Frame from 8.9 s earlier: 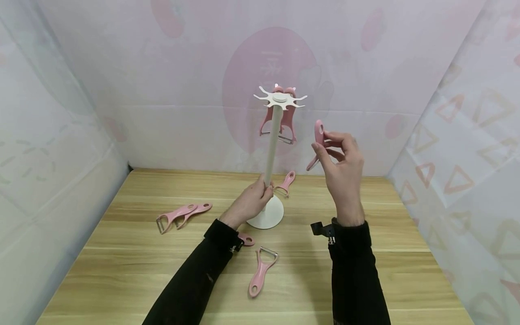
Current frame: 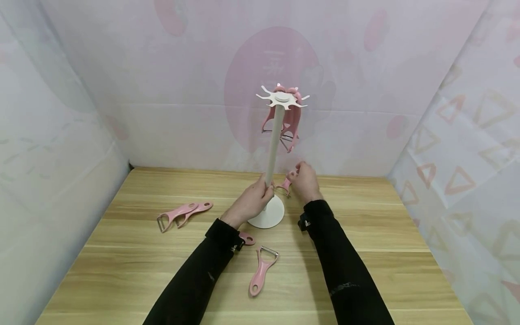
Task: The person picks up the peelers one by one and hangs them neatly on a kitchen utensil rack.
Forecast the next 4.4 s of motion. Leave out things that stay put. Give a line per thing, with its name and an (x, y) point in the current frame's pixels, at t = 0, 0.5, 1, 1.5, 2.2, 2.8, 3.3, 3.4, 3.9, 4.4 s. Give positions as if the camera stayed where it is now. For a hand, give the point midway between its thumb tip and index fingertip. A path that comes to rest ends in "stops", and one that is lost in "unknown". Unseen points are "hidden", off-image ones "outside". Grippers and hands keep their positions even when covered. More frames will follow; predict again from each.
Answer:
pink peeler: hidden (288, 182) (287, 182) (289, 182) (290, 183) (291, 183) (292, 182) (292, 181) (297, 175) (301, 168)

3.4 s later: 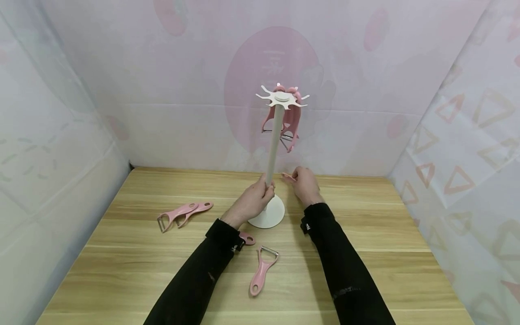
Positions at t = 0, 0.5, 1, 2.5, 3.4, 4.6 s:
pink peeler: (292, 181) (297, 174) (301, 168) (318, 150) (328, 142) (330, 127)
right hand: (282, 178) (290, 176) (294, 169) (311, 152) (321, 144) (324, 128)

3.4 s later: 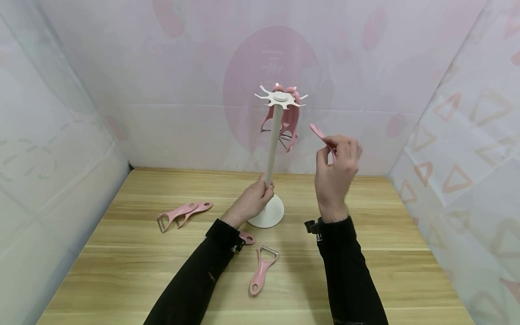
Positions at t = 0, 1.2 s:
pink peeler: (327, 142) (328, 126)
right hand: (320, 144) (323, 128)

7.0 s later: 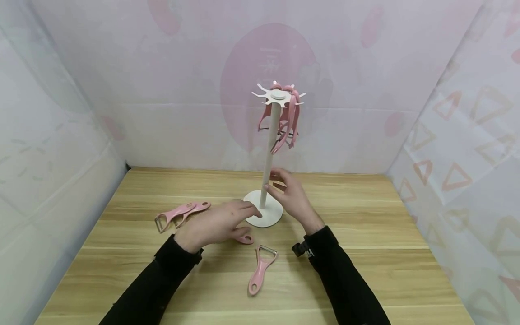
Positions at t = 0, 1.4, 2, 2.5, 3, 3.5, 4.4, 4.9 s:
pink peeler: (261, 270) (260, 270) (262, 270) (263, 270) (263, 270) (265, 268) (268, 249) (263, 238)
left hand: (249, 224) (255, 271) (256, 273) (256, 274) (256, 273) (262, 271) (260, 252) (261, 242)

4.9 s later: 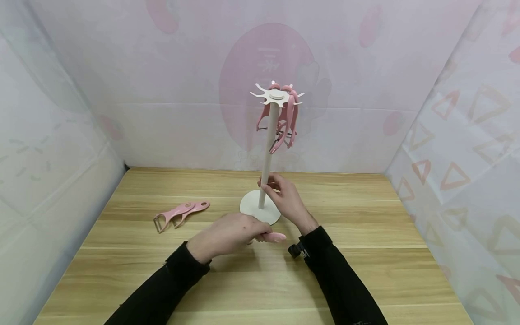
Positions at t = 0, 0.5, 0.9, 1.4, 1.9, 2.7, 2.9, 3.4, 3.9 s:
pink peeler: (262, 237) (258, 222) (255, 210) (251, 193) (250, 184) (245, 160) (248, 155) (254, 142) (262, 131)
left hand: (260, 242) (255, 229) (251, 211) (246, 196) (244, 189) (239, 166) (240, 160) (248, 147) (254, 136)

